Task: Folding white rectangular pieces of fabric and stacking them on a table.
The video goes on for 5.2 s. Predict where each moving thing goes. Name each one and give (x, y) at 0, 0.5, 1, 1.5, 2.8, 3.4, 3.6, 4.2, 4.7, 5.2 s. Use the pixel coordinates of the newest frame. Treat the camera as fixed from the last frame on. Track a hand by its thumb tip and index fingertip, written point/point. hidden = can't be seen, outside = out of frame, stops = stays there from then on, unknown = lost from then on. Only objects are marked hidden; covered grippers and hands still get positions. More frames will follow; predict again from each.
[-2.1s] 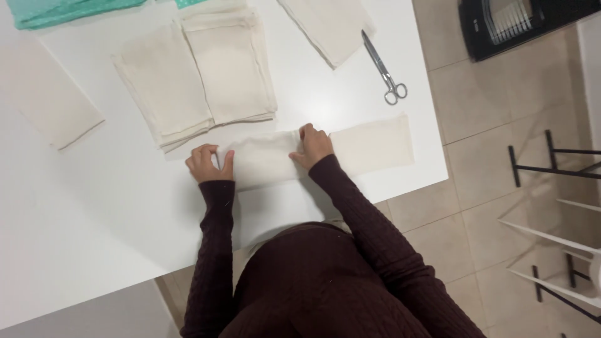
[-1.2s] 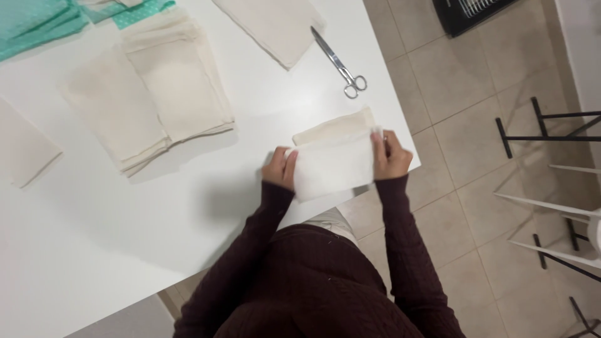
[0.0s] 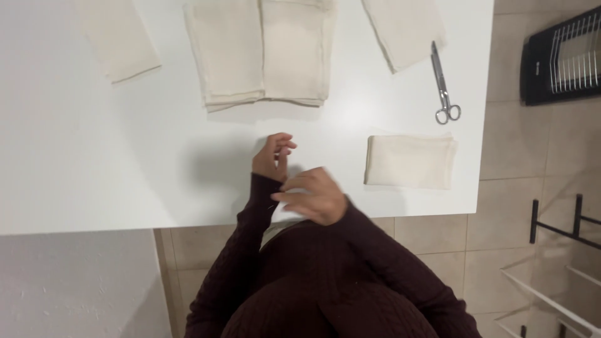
white rectangular fabric piece: (228, 49) (228, 49) (220, 44) (241, 110) (276, 173) (284, 200) (299, 198) (294, 199) (282, 202) (284, 185)
left hand: (284, 149)/(289, 139) (231, 112)/(230, 103) (229, 89)/(230, 89) (251, 132)/(239, 116) (268, 191)/(258, 190) (253, 175)/(269, 177) (265, 203)/(280, 195) (264, 209)/(269, 211) (256, 184)/(273, 171) (238, 186)/(251, 169)
right hand: (288, 205)/(283, 199) (282, 189)/(289, 184) (290, 160)/(289, 152) (256, 126)/(258, 119) (267, 149)/(272, 142) (299, 211)/(266, 202) (304, 194)/(276, 203) (305, 174)/(314, 194) (318, 206)/(277, 217) (319, 180)/(269, 206)

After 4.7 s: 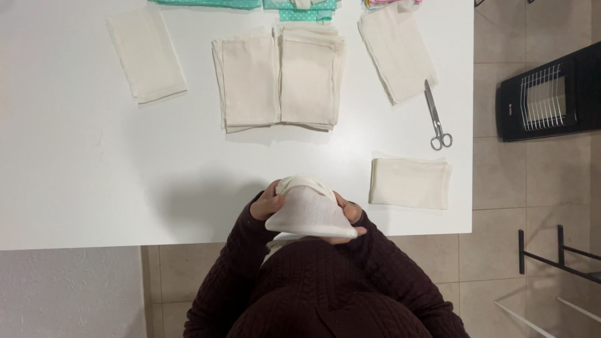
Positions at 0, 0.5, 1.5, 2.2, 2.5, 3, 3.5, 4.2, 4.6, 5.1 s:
white rectangular fabric piece: (310, 209) (316, 191) (300, 183) (298, 195) (293, 170) (294, 179) (297, 171) (308, 177) (313, 169) (318, 177)
left hand: (286, 192)/(298, 182) (282, 187)/(289, 175) (238, 186)/(241, 181) (243, 179)/(242, 173) (235, 174)/(239, 168) (228, 168)/(224, 164) (240, 154)/(234, 156) (290, 177)/(284, 177) (283, 174)/(280, 169) (295, 172)/(290, 171)
right hand: (356, 203)/(319, 214) (354, 182)/(312, 203) (359, 151)/(344, 163) (339, 166)/(341, 181) (343, 162)/(346, 179) (357, 158)/(339, 160) (351, 156)/(345, 157) (338, 164)/(341, 162) (344, 171)/(344, 169) (354, 154)/(357, 152)

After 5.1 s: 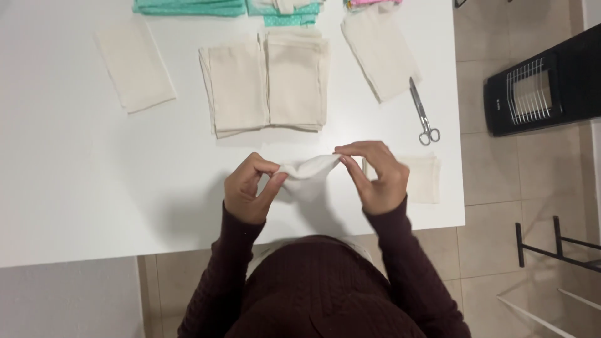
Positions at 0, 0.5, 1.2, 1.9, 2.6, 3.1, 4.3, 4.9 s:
white rectangular fabric piece: (308, 175) (318, 164) (325, 172) (344, 197) (400, 174) (399, 173) (401, 184) (401, 184)
white rectangular fabric piece: (236, 86) (236, 86) (236, 86) (236, 86) (236, 86) (236, 86) (223, 77) (249, 101)
left hand: (285, 170)/(280, 170) (334, 205)/(335, 209) (302, 171)/(309, 155) (340, 198)/(343, 187) (370, 159)/(365, 158) (362, 155)/(354, 150) (243, 128)/(243, 119) (271, 125)/(269, 122)
right hand: (343, 150)/(346, 148) (347, 153)/(327, 151) (335, 194)/(333, 167) (335, 200)/(336, 186) (439, 158)/(438, 172) (432, 157)/(440, 160) (335, 198)/(318, 178) (269, 142)/(279, 105)

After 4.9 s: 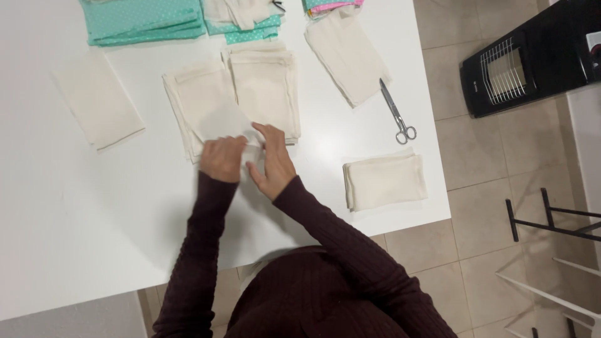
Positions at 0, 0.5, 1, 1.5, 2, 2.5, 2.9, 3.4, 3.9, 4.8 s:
white rectangular fabric piece: (225, 127) (235, 157) (253, 185) (278, 186) (241, 195) (282, 196) (283, 211) (292, 207) (286, 215) (258, 206)
left hand: (250, 146)/(248, 143) (237, 161)/(237, 159) (251, 175)/(233, 174) (282, 199)/(267, 201) (229, 173)/(220, 183) (283, 219)/(275, 221) (251, 195)/(268, 189) (252, 204)/(284, 200) (254, 207)/(274, 194) (254, 206)/(247, 190)
right hand: (250, 163)/(254, 127) (259, 177)/(261, 171) (262, 180)/(269, 189) (274, 162)/(285, 164) (255, 207)/(266, 215) (270, 182)/(269, 169) (312, 215)/(300, 225) (328, 182)/(318, 231) (312, 191)/(304, 233) (282, 228)/(283, 225)

